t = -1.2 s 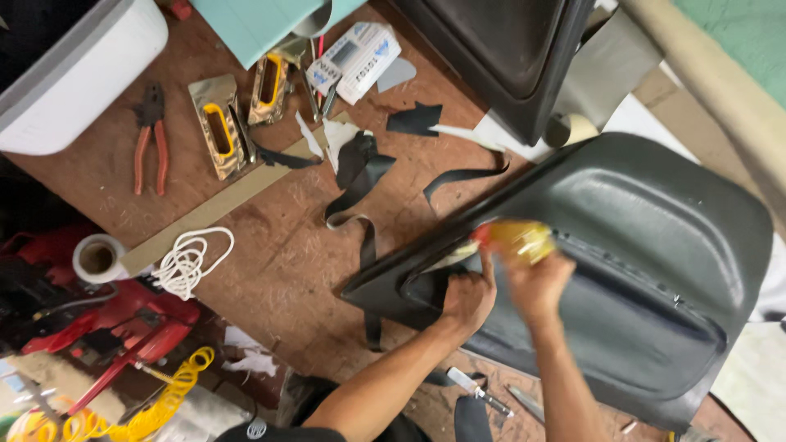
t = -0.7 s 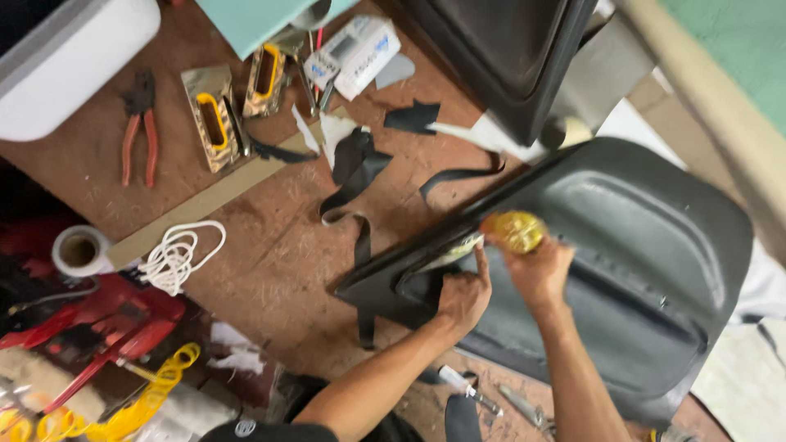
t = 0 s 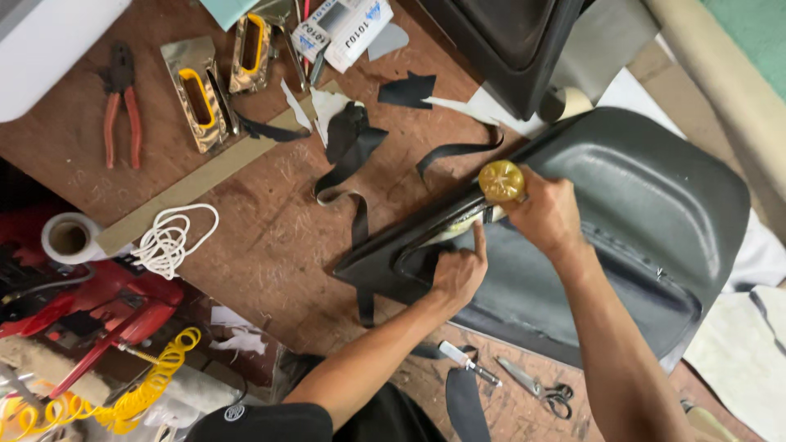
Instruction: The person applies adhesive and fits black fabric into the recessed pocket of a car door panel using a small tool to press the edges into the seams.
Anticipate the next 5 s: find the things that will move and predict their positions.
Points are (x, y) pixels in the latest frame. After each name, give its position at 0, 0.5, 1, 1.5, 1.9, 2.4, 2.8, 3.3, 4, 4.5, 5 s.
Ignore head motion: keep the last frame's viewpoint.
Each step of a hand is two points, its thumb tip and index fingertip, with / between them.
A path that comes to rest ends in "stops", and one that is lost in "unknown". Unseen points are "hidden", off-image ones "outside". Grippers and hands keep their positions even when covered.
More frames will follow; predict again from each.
plastic cola bottle of yellow glue with red cap: (501, 185) (508, 195) (580, 188) (601, 196) (601, 184) (506, 172) (522, 167) (568, 161) (565, 177) (562, 177) (559, 176)
left hand: (471, 263)/(474, 223) (472, 261)/(473, 220) (484, 233)/(482, 227) (504, 217)/(505, 204) (494, 228)/(502, 216) (493, 225)/(498, 212) (494, 225)/(499, 213) (507, 217)/(510, 208) (520, 214)/(523, 201) (513, 230)/(518, 220) (527, 223)/(524, 215)
right hand: (495, 191)/(510, 176) (487, 201)/(496, 189) (601, 185)/(593, 179) (625, 193)/(608, 189) (588, 181)/(599, 174) (494, 190)/(517, 169) (511, 181)/(532, 163) (563, 158)/(569, 152) (587, 167)/(572, 168) (582, 164)/(567, 169) (578, 164)/(566, 168)

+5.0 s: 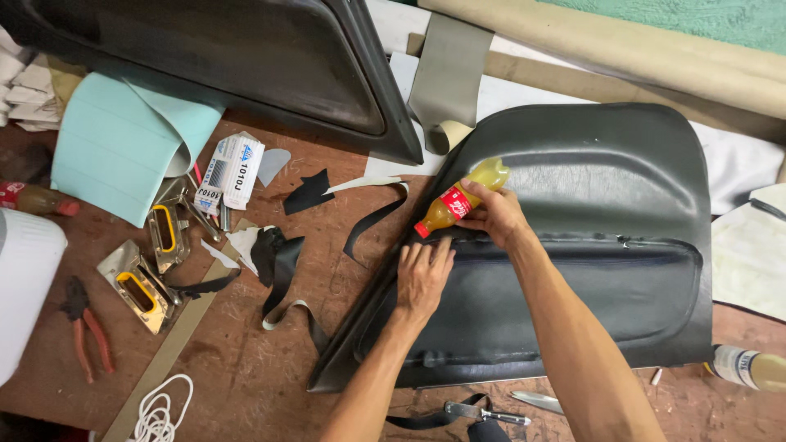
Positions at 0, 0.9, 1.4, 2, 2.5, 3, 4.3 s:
left hand: (455, 253)/(447, 248) (451, 253)/(451, 242) (454, 246)/(457, 241) (453, 247)/(455, 235) (458, 262)/(455, 249) (458, 272)/(463, 256) (478, 283)/(480, 262)

